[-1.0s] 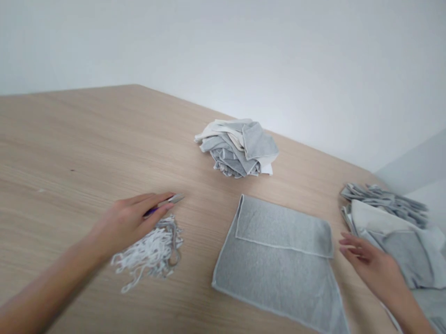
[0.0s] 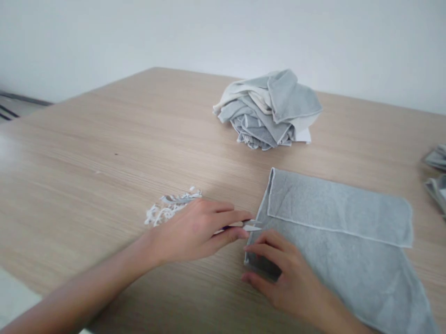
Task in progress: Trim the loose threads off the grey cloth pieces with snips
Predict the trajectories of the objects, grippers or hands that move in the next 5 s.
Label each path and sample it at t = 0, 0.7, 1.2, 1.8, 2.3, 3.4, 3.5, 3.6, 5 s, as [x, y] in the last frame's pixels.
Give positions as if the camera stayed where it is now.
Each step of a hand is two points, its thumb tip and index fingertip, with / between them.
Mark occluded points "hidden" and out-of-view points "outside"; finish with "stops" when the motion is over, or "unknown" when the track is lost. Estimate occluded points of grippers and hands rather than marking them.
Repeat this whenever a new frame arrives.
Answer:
grey cloth piece: [336, 243] [327, 240] [328, 241] [328, 241] [329, 242] [330, 240] [330, 239] [330, 238] [334, 235]
purple-handled thread snips: [237, 225] [238, 237] [236, 241] [240, 252] [248, 256] [251, 265] [253, 267] [253, 268] [260, 267]
left hand: [244, 232]/[252, 218] [241, 246]/[246, 228] [241, 250]/[250, 234] [248, 262]/[256, 248] [252, 266]/[253, 256] [251, 275]/[255, 254] [252, 280]/[258, 258] [254, 283]/[258, 259] [258, 273]/[255, 260]
right hand: [247, 275]/[241, 255] [252, 266]/[246, 270] [264, 250]/[262, 259] [270, 253]/[264, 257] [269, 255]/[263, 257] [268, 262]/[266, 270] [270, 263]/[267, 273] [271, 263]/[269, 273] [273, 255]/[276, 269]

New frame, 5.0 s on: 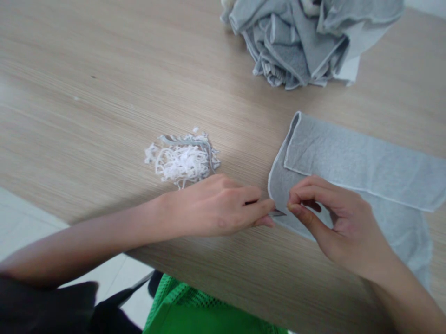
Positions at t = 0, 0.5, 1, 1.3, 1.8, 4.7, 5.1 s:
grey cloth piece: [366, 190] [358, 188] [358, 188] [358, 188] [358, 188] [327, 194] [344, 199]
purple-handled thread snips: [272, 213] [230, 153] [157, 86] [148, 83] [147, 89] hidden hidden
left hand: [271, 218]/[266, 207] [243, 162]/[250, 157] [172, 85]/[187, 82] [159, 81]/[174, 83] [152, 82]/[170, 82] unknown
right hand: [289, 204]/[290, 217] [301, 196]/[299, 205] [270, 161]/[267, 172] [202, 146]/[197, 154] [190, 147]/[175, 155] outside outside

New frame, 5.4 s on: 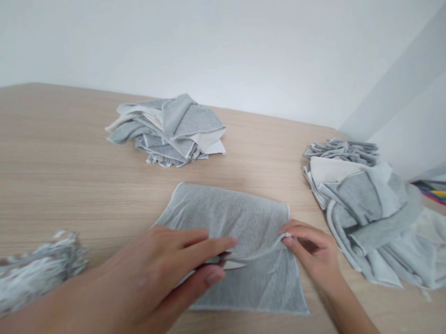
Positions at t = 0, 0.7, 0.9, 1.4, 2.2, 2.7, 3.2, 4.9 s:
grey cloth piece: [233, 234] [247, 211] [248, 212] [250, 214] [247, 220] [247, 222] [248, 223] [153, 283]
purple-handled thread snips: [215, 262] [264, 241] [263, 243] [269, 248] [277, 254] [277, 252] [276, 252] outside
left hand: [210, 272]/[232, 246] [274, 247]/[284, 237] [273, 249]/[284, 237] [275, 256]/[285, 243] [279, 263]/[280, 244] [274, 260]/[278, 242] [274, 262]/[279, 242] outside
right hand: [283, 239]/[280, 241] [286, 246]/[287, 242] [286, 248]/[286, 244] [290, 248]/[286, 248] [287, 250]/[288, 252] [286, 253]/[288, 252] [287, 251]/[290, 250] [130, 298]/[118, 308]

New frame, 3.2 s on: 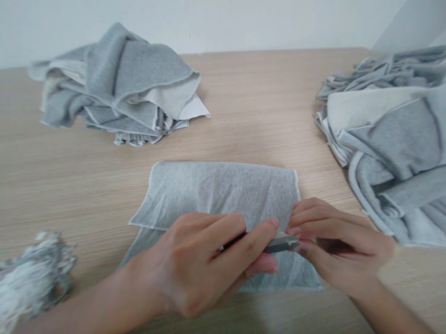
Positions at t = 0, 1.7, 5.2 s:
grey cloth piece: [226, 208] outside [221, 227]
purple-handled thread snips: [270, 245] outside hidden
left hand: [265, 262]/[275, 229] outside unknown
right hand: [288, 239]/[291, 243] outside [283, 225]/[278, 225]

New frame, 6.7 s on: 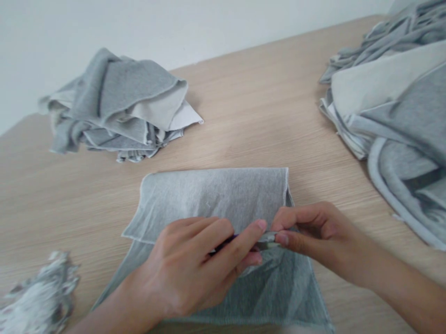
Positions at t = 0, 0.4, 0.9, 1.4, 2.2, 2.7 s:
grey cloth piece: [220, 213] [221, 213] [220, 215] [215, 215] [212, 237] [210, 238]
purple-handled thread snips: [256, 244] [255, 246] [256, 245] [254, 242] [129, 302] outside
left hand: [252, 253]/[262, 229] [257, 260]/[263, 230] [256, 257]/[260, 233] [253, 253]/[258, 230] [146, 314]/[170, 263] outside
right hand: [270, 243]/[271, 249] [271, 245]/[274, 254] [271, 240]/[274, 251] [270, 237]/[272, 245] [279, 235]/[272, 232] [288, 261]/[281, 256]

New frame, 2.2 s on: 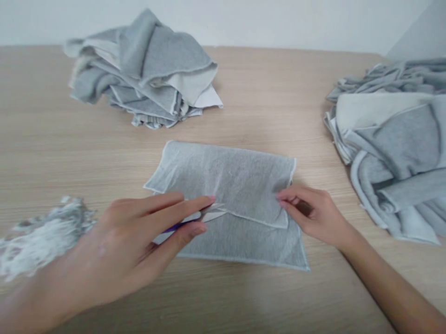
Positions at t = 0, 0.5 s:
purple-handled thread snips: [190, 220] [120, 264]
left hand: [201, 229]/[216, 202] [136, 266]/[154, 237]
right hand: [282, 206]/[276, 204] [286, 224]/[282, 219]

